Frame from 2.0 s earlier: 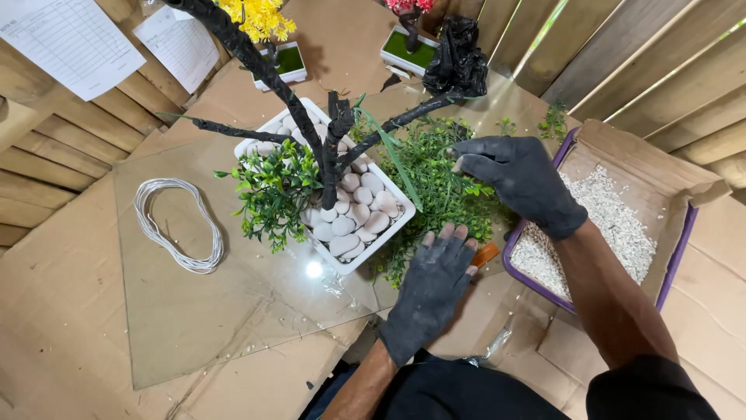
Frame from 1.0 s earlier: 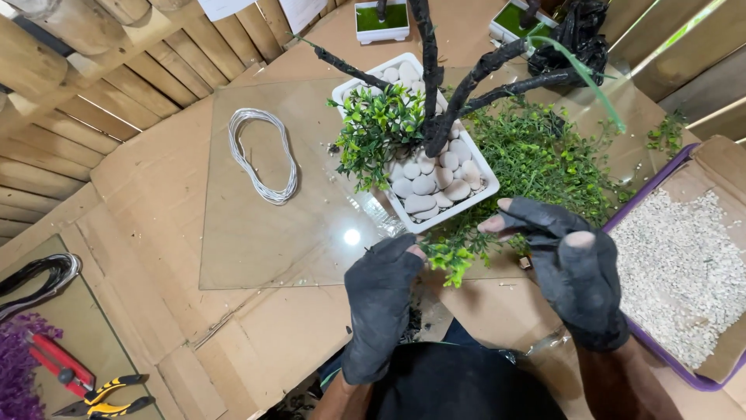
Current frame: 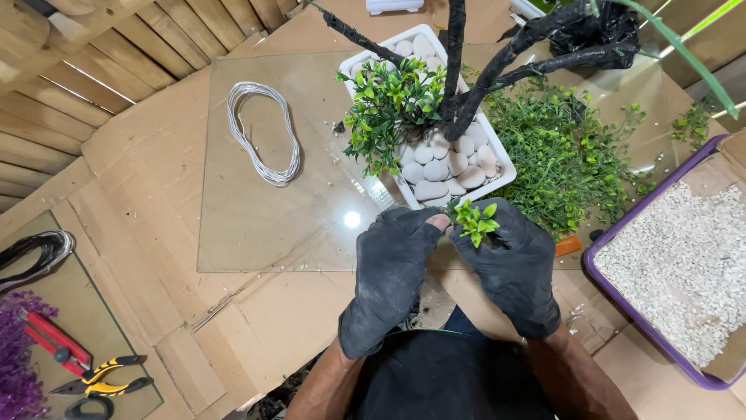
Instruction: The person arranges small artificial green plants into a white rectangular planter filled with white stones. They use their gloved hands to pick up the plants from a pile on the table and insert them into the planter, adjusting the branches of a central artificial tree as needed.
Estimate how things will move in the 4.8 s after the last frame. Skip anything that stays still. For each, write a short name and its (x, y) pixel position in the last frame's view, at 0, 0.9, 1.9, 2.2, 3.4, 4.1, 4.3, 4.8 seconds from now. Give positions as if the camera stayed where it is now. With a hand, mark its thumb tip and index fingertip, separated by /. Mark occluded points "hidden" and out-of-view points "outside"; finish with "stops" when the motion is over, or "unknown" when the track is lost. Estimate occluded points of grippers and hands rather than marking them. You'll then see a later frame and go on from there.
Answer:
bright green broad-leaf sprig: (474, 220) (479, 207) (466, 221) (478, 205) (471, 221) (392, 183) (394, 155) (378, 141)
left hand: (443, 216)/(435, 216) (396, 137)/(403, 115) (382, 139)/(366, 117) (415, 202)/(405, 193) (447, 208)/(438, 192) (414, 172)/(412, 172) (420, 147)/(426, 173) (397, 181)/(394, 189)
right hand: (450, 234)/(468, 206) (458, 214)/(474, 194) (455, 207)/(472, 188) (466, 206)/(486, 185) (449, 214)/(468, 187) (454, 187)/(458, 162) (443, 169)/(440, 153) (434, 153)/(435, 145)

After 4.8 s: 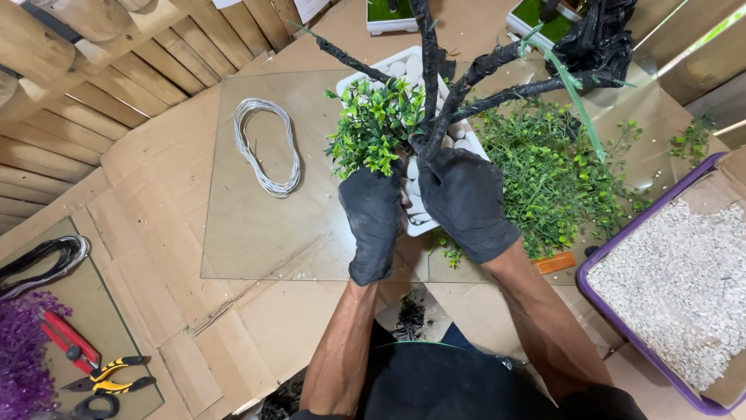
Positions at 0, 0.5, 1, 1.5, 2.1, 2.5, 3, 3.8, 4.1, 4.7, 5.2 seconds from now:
bright green broad-leaf sprig: (380, 153) (378, 153) (370, 155) (370, 158) (375, 158) (384, 165) (388, 163) (391, 173) stops
left hand: (398, 192)/(395, 200) (387, 193)/(381, 202) (377, 188)/(374, 196) (376, 180)/(377, 188) (385, 177)/(385, 184) (376, 189)/(378, 195) (370, 180)/(375, 189) (384, 194)/(380, 186) (381, 204)/(370, 186) (387, 211)/(380, 196) (394, 253)/(389, 232)
right hand: (424, 166)/(426, 159) (420, 165)/(423, 162) (418, 167)/(425, 168) (418, 166)/(426, 170) (418, 164)/(428, 169) (417, 165)/(426, 174) (416, 161)/(424, 174) (486, 187)/(479, 167) (541, 205)/(542, 187) (588, 209)/(588, 193) (513, 243)/(523, 230)

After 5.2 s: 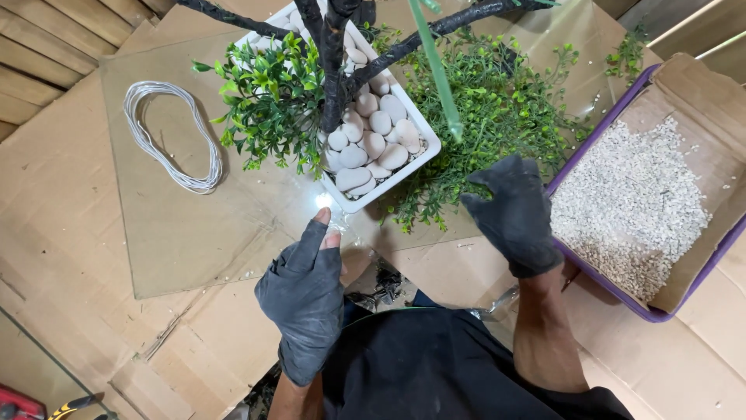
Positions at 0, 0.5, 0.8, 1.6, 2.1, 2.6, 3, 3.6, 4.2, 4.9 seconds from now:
thin trailing green sprig: hidden (507, 172) (511, 168) (399, 256) (318, 222) stops
left hand: (330, 236)/(319, 214) (355, 239)/(344, 219) (406, 231)/(400, 203) (389, 251)/(382, 240) (305, 198)/(297, 193) (298, 225)/(291, 219) (457, 232)/(455, 215) (432, 202)/(428, 183) (429, 209)/(413, 182) (466, 231)/(467, 203)
right hand: (461, 196)/(469, 181) (491, 174)/(497, 174) (500, 179)/(513, 175) (425, 265)/(411, 244) (445, 178)/(452, 164) (502, 134)/(503, 138) (502, 132)/(506, 136) (439, 175)/(446, 169) (440, 138)/(440, 106) (524, 160)/(534, 140)

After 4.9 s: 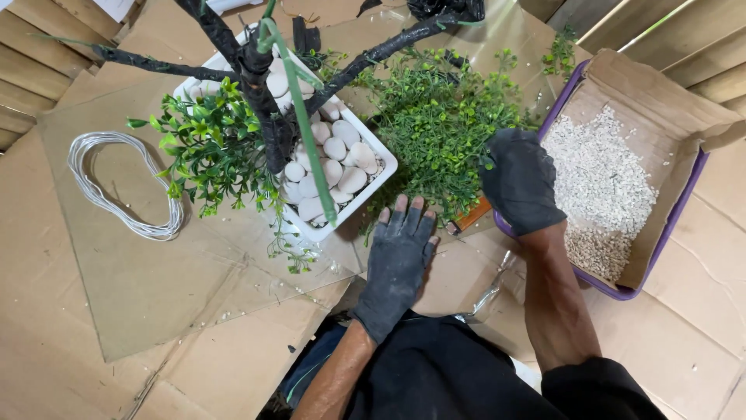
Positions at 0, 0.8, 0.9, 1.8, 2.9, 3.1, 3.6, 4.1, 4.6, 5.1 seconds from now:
tiny yellow-green leaf sprig: (488, 161) (543, 157) stops
left hand: (438, 240)/(435, 213) (424, 243)/(425, 219) stops
right hand: (482, 164)/(488, 144) (439, 185)/(438, 172) (435, 184)/(438, 171) (435, 183)/(439, 174) (434, 186)/(439, 177) (433, 186)/(439, 176) (433, 187)/(439, 175) (432, 188)/(439, 176) (434, 185)/(441, 173) (439, 183)/(442, 176)

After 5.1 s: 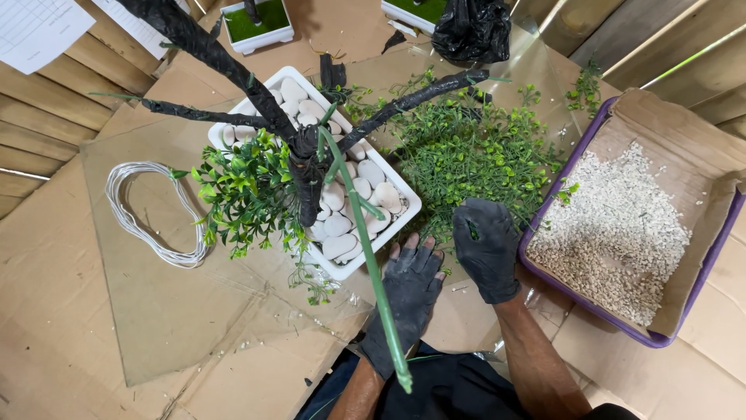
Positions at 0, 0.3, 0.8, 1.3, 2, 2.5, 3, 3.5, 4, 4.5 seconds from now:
tangled bunch of artificial greenery: (477, 163) (477, 163) (477, 163) (477, 163) (477, 163) (477, 163) (477, 163) (472, 167) (474, 170) (463, 185)
left hand: (438, 276)/(438, 250) (445, 278)/(443, 253) (444, 278)/(444, 253) (438, 280)/(433, 250) (437, 275)/(438, 256) (436, 274)/(439, 256) (437, 276)/(438, 258) (440, 268)/(436, 238) (439, 256)/(437, 229) (439, 256)/(438, 231)
right hand: (457, 218)/(461, 212) (453, 217)/(460, 206) (452, 215)/(459, 204) (451, 217)/(458, 207) (456, 219)/(457, 214) (457, 218)/(458, 214) (453, 228)/(456, 223) (450, 202)/(448, 181) (490, 214)/(473, 201) (444, 166)/(449, 128)

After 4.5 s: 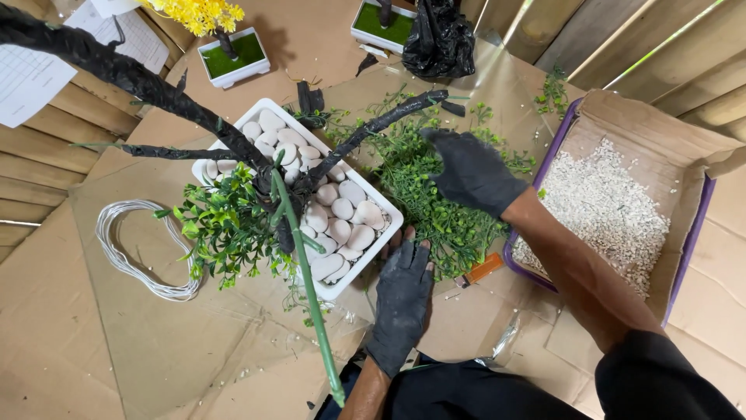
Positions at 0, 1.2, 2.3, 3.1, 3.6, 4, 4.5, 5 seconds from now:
tangled bunch of artificial greenery: (443, 194) (450, 200) (450, 200) (450, 200) (457, 192) (455, 186) (452, 173) (458, 170)
left hand: (427, 265)/(424, 240) (419, 271)/(415, 249) (423, 272)/(422, 251) (428, 272)/(425, 253) (427, 274)/(424, 258) (426, 275)/(425, 258) (437, 278)/(432, 262) (435, 277)/(431, 261)
right hand: (422, 177)/(423, 141) (453, 111)/(450, 104) (481, 70)/(477, 63) (457, 132)/(459, 119) (465, 112)/(472, 101) (440, 235)/(415, 179) (476, 148)/(471, 119) (476, 156)/(487, 115)

